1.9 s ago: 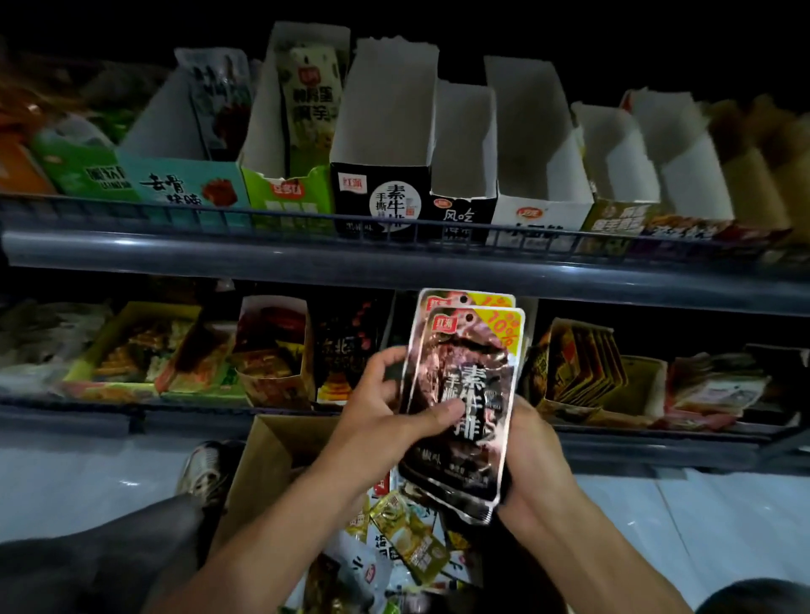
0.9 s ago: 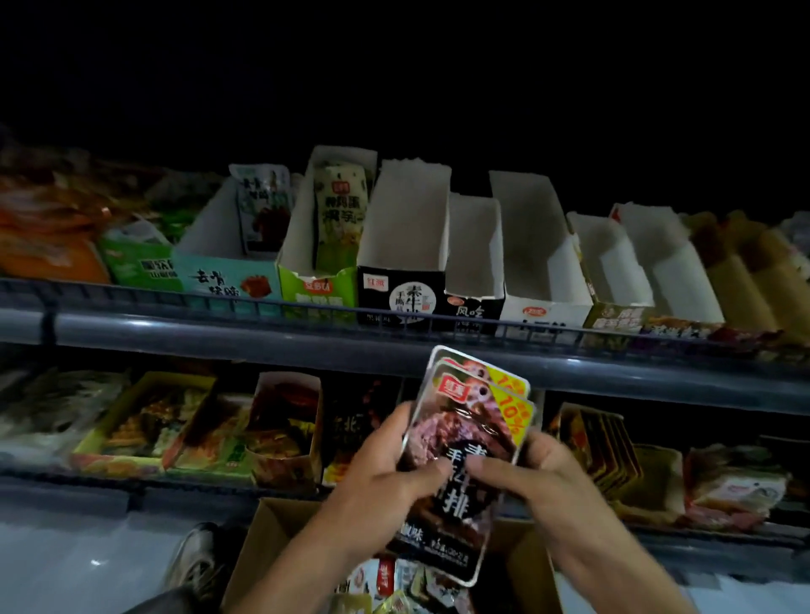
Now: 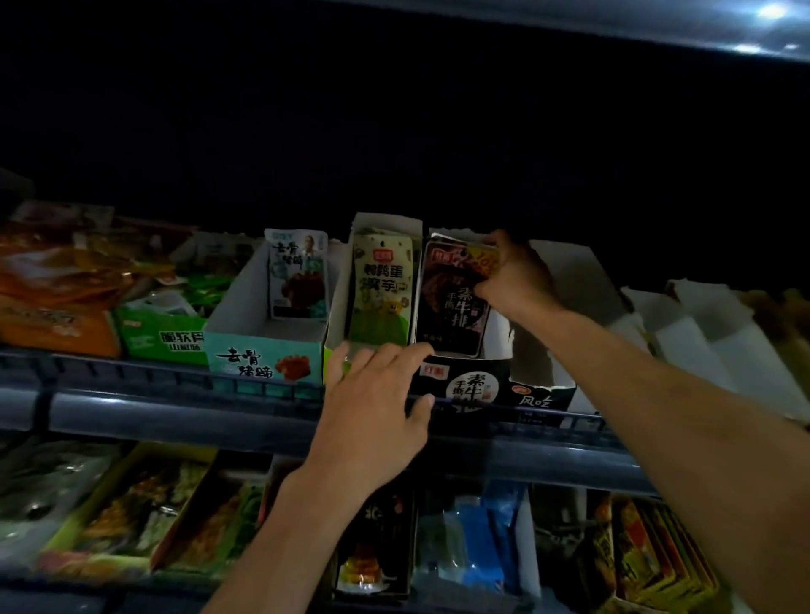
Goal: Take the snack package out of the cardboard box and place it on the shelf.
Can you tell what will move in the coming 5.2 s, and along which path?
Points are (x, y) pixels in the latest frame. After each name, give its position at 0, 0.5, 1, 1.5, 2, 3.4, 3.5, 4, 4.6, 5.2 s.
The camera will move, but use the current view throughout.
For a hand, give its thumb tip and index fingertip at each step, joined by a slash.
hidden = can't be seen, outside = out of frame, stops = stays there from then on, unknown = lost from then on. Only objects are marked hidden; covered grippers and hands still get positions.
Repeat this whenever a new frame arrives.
left hand: (434, 384)/(431, 333) (428, 396)/(426, 329) outside outside outside outside outside outside outside outside
right hand: (481, 284)/(484, 240) (494, 293)/(522, 251) outside outside outside outside outside outside outside outside

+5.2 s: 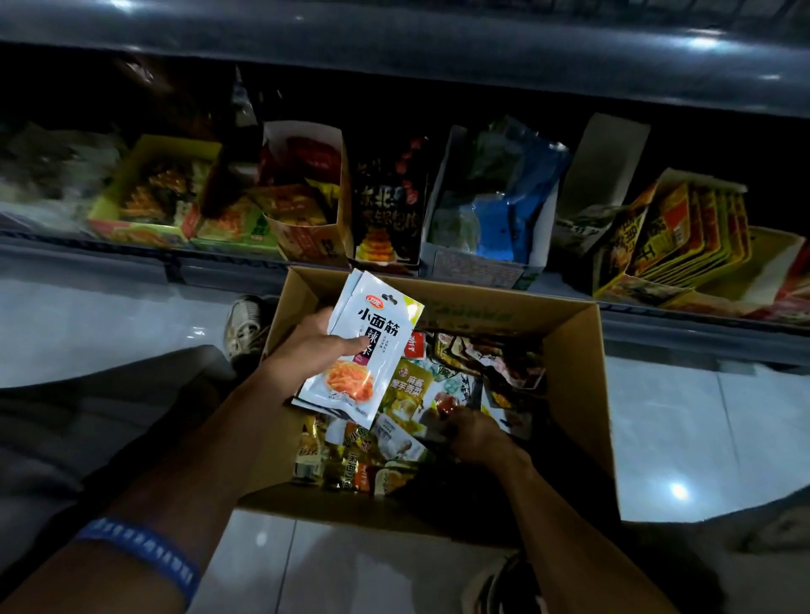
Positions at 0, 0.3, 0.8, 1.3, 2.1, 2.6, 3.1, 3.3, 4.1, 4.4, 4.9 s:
bunch of white spicy-strip packets: (352, 342) (348, 307) (349, 219) (428, 229) hidden outside outside outside outside outside outside
white spicy-strip packet: (364, 348) (360, 314) (369, 232) hidden hidden hidden hidden hidden hidden hidden hidden
white spicy-strip packet: hidden hidden (536, 315) (497, 257) hidden outside outside outside outside outside outside
left hand: (369, 342)/(364, 318) (370, 301)/(368, 267) (378, 209)/(367, 161) (454, 165)/(476, 173) outside outside outside outside outside outside outside
right hand: (442, 439)/(444, 428) (472, 367)/(485, 365) (550, 282)/(572, 293) (526, 214)/(524, 226) unknown

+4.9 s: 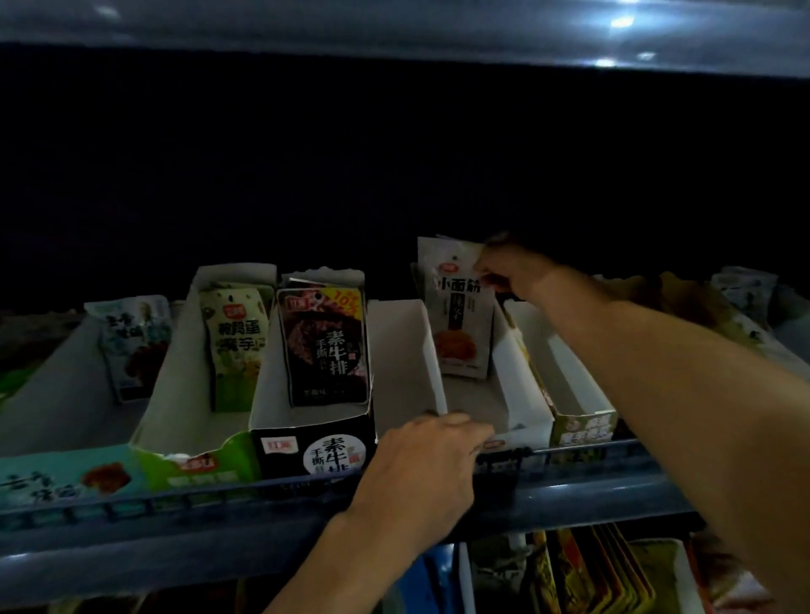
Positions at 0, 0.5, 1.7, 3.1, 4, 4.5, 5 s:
left hand: (474, 432)/(495, 427) (478, 430)/(498, 419) (591, 418)/(608, 383) (584, 443)/(587, 391) outside outside outside
right hand: (470, 262)/(469, 258) (477, 300)/(466, 287) (686, 414)/(643, 380) (799, 415)/outside outside outside outside

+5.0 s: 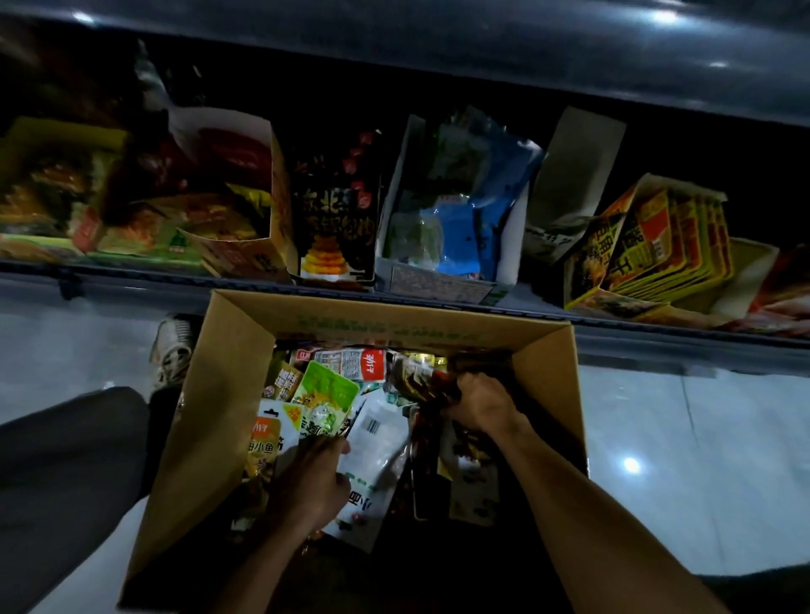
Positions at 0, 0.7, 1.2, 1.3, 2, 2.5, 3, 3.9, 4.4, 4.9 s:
bunch of gold fish snack packets: (420, 377) (512, 281) (507, 299) (529, 281) (554, 216) (544, 217) (605, 176) (488, 188) (436, 195) (450, 135)
pink and white pork snack packet: hidden (561, 380) (513, 416) (511, 431) (468, 360) (454, 360) (398, 395) (456, 292) (424, 240) (380, 208)
left hand: (343, 469)/(352, 442) (453, 288)/(416, 256) (510, 333)/(497, 240) (550, 354)/(554, 276) (565, 286)/(522, 263) (580, 251)/(473, 232) (498, 350)/(468, 285) outside/(536, 163) (514, 295)/(475, 196) (445, 140)/(464, 105)
right hand: (441, 407)/(454, 395) (533, 350)/(501, 289) (491, 337)/(490, 282) (506, 305)/(493, 269) (582, 251)/(557, 225) (577, 257)/(530, 243) (620, 215)/(571, 198) (527, 283)/(557, 181) (433, 349)/(445, 240) (504, 278)/(520, 206)

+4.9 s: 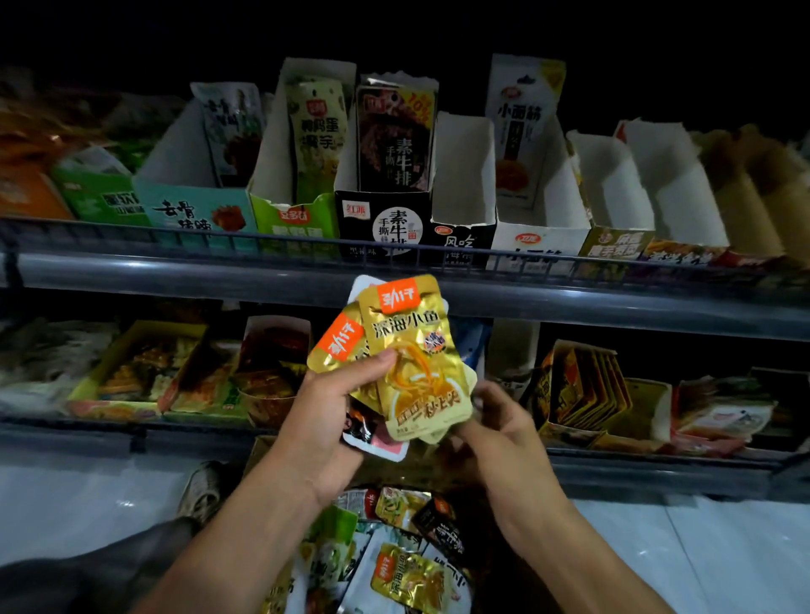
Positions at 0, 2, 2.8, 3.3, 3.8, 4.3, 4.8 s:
bunch of gold fish snack packets: (402, 358) (318, 368) (443, 364) (483, 360) (457, 364) (631, 333) outside
single gold fish snack packet: (409, 579) (376, 511) (488, 385) (514, 379) (510, 374) (648, 348) outside
pink and white pork snack packet: (377, 386) (293, 387) (421, 365) (404, 378) (409, 387) (575, 312) (794, 349)
left hand: (398, 365)/(409, 343) (324, 367)/(317, 357) (439, 368)/(434, 351) (408, 365)/(392, 305) (426, 355)/(448, 362) (634, 349)/(643, 318) outside
right hand: (439, 414)/(444, 377) (386, 482)/(380, 485) (468, 396)/(473, 365) (496, 381)/(486, 359) (505, 367)/(489, 352) (646, 323)/(690, 277) outside

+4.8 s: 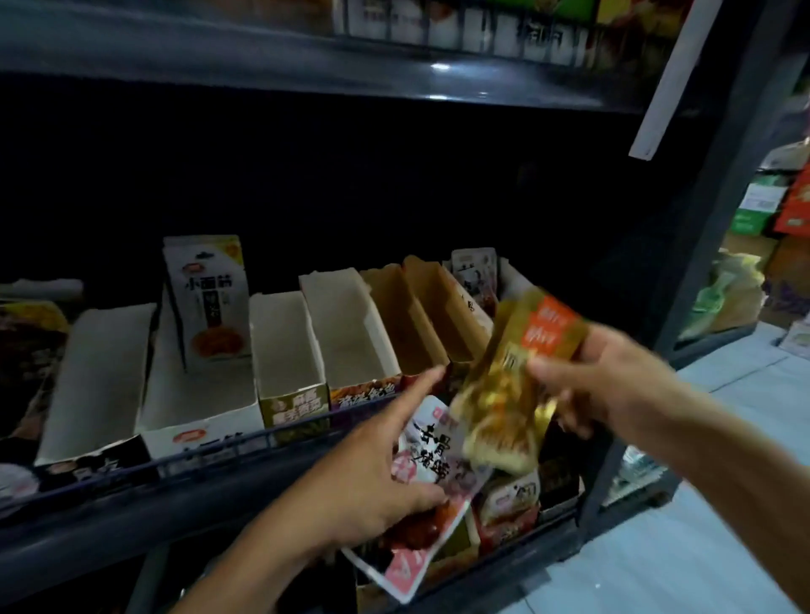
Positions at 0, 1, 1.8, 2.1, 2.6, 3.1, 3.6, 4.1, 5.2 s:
bunch of gold fish snack packets: (516, 377) (427, 287) (426, 293) (426, 293) (426, 293) (426, 293) (426, 293) (426, 293) hidden
single gold fish snack packet: (521, 386) (429, 291) (427, 297) (427, 297) (427, 297) (427, 297) (427, 297) (427, 297) hidden
pink and white pork snack packet: (418, 496) (462, 420) (201, 544) (39, 561) (255, 496) (538, 261) (483, 290) (473, 283) hidden
left hand: (452, 491)/(453, 375) (448, 439)/(480, 378) (214, 484)/(189, 445) (75, 599)/(104, 551) (231, 547)/(269, 538) (392, 357)/(398, 331) (386, 361)/(381, 364) (337, 403)/(311, 327) outside
right hand: (525, 378)/(521, 362) (434, 274)/(431, 245) (229, 555)/(236, 492) (107, 566)/(111, 532) (315, 437)/(305, 419) (555, 245)/(552, 243) (490, 291)/(494, 281) (454, 356)/(477, 306) outside

